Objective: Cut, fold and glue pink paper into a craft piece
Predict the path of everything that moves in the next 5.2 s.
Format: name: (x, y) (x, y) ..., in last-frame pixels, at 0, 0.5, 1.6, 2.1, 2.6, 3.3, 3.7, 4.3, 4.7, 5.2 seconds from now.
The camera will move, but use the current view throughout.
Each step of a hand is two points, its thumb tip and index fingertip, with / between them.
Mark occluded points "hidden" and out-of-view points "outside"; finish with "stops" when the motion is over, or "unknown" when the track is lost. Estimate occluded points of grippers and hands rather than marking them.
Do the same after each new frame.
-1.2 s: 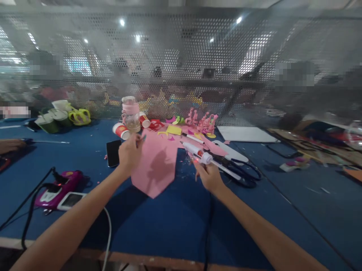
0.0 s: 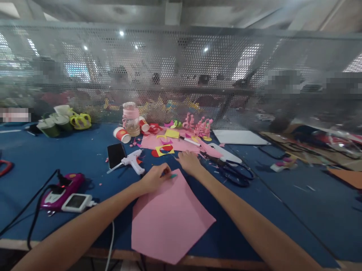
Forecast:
left hand: (174, 173)/(170, 174) (175, 173)/(170, 174) (176, 175)/(179, 168) (176, 177)/(179, 169) (176, 177)/(180, 169) (176, 176)/(179, 166) (173, 161)/(173, 168) (154, 148)/(155, 149) (163, 159)/(163, 156) (164, 161)/(164, 169)
right hand: (176, 159)/(178, 158) (188, 156)/(190, 164) (186, 163)/(187, 172) (185, 163)/(182, 157) (183, 165)/(181, 157) (182, 165)/(180, 157) (186, 159)/(180, 157) (188, 160)/(186, 157) stops

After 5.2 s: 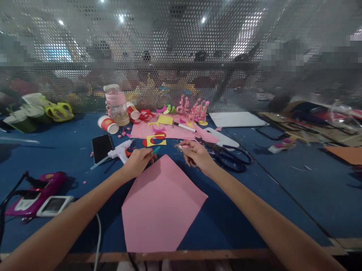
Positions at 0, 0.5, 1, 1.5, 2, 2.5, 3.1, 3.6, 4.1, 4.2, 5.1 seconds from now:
large pink paper polygon: (161, 205) (158, 204) (159, 204) (160, 204) (160, 204) (161, 205) (161, 208) (161, 209) (165, 215) (165, 215) (167, 207)
left hand: (154, 153)/(155, 161) (152, 150)/(154, 158) (153, 151)/(154, 161) (153, 151)/(153, 161) (153, 151)/(153, 160) (153, 151)/(154, 159) (155, 152)/(154, 162) (155, 153)/(156, 162) (155, 153)/(156, 160) (156, 154)/(156, 161) (171, 172)/(163, 165)
right hand: (180, 147)/(180, 146) (171, 163)/(167, 157) (168, 162)/(163, 154) (169, 163)/(164, 155) (169, 163)/(163, 153) (170, 155)/(166, 154) (173, 150)/(173, 155) (171, 159)/(170, 162) (175, 152)/(183, 163) (174, 153)/(183, 164) (191, 139)/(192, 148)

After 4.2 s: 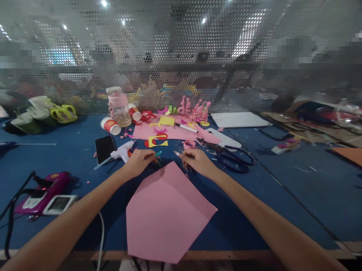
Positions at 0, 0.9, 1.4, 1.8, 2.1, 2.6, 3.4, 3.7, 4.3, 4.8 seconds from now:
large pink paper polygon: (167, 215) (169, 207) (165, 199) (163, 198) (162, 200) (164, 200) (164, 201) (163, 201) (167, 201) (170, 202)
left hand: (157, 155)/(158, 161) (173, 172)/(165, 166) (165, 165)/(163, 151) (164, 165)/(167, 158) (165, 168)/(171, 157) (165, 167)/(173, 155) (165, 167)/(173, 158) (161, 171)/(171, 164) (152, 151)/(151, 147) (169, 150)/(165, 155)
right hand: (176, 154)/(185, 165) (193, 139)/(194, 148) (187, 147)/(188, 151) (184, 148)/(186, 154) (183, 151)/(185, 157) stops

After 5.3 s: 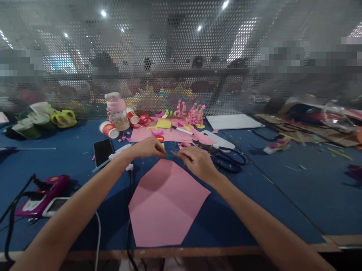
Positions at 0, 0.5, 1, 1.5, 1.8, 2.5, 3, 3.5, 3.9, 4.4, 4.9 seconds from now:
large pink paper polygon: (166, 203) (164, 211) (164, 213) (164, 218) (168, 208) (169, 197) (167, 196) (162, 198) (161, 199) (162, 200) (161, 190)
left hand: (165, 158)/(166, 158) (163, 161)/(165, 162) (165, 160)/(164, 160) (165, 164)/(165, 163) (165, 158)/(164, 157) (163, 151)/(163, 151) (163, 152)/(162, 151) (165, 155)/(169, 151) (162, 155)/(171, 145) (163, 155)/(172, 146) (158, 153)/(164, 147)
right hand: (178, 153)/(179, 159) (175, 157)/(177, 160) (185, 153)/(182, 152) (171, 164)/(182, 171) (177, 155)/(177, 159) (188, 142)/(190, 148) (196, 136)/(196, 155) (184, 146)/(187, 160) (182, 149)/(183, 160) (183, 148)/(184, 160) (186, 144)/(184, 156)

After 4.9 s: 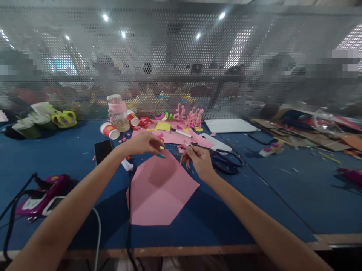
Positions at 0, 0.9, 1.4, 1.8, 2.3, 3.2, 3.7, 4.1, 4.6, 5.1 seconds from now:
large pink paper polygon: (160, 190) (163, 196) (159, 203) (160, 203) (161, 204) (166, 203) (161, 209) stops
left hand: (158, 154)/(164, 148) (165, 154)/(164, 159) (161, 160)/(162, 161) (163, 162)/(162, 161) (162, 162)/(161, 162) (163, 159)/(165, 161) (162, 161)/(162, 163) (163, 164)/(163, 164) stops
right hand: (185, 146)/(183, 157) (184, 147)/(182, 155) (180, 156)/(176, 165) (181, 158)/(176, 165) (181, 154)/(178, 163) (181, 151)/(179, 159) (180, 151)/(181, 162) (179, 154)/(181, 166) stops

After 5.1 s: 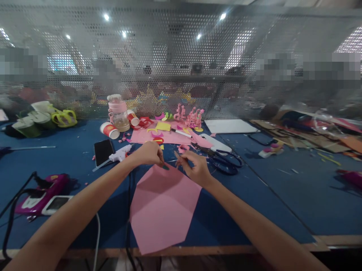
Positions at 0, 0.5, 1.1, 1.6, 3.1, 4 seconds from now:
large pink paper polygon: (162, 208) (163, 205) (164, 206) (168, 207) (162, 203) (157, 191)
left hand: (164, 167)/(163, 165) (166, 167)/(163, 164) (167, 165)/(170, 159) (165, 166)/(168, 161) (162, 165)/(167, 151) (153, 155)/(159, 154)
right hand: (179, 157)/(179, 166) (174, 157)/(174, 155) (172, 158)/(172, 164) (169, 159)/(170, 161) (168, 163)/(166, 164) (160, 162)/(159, 158)

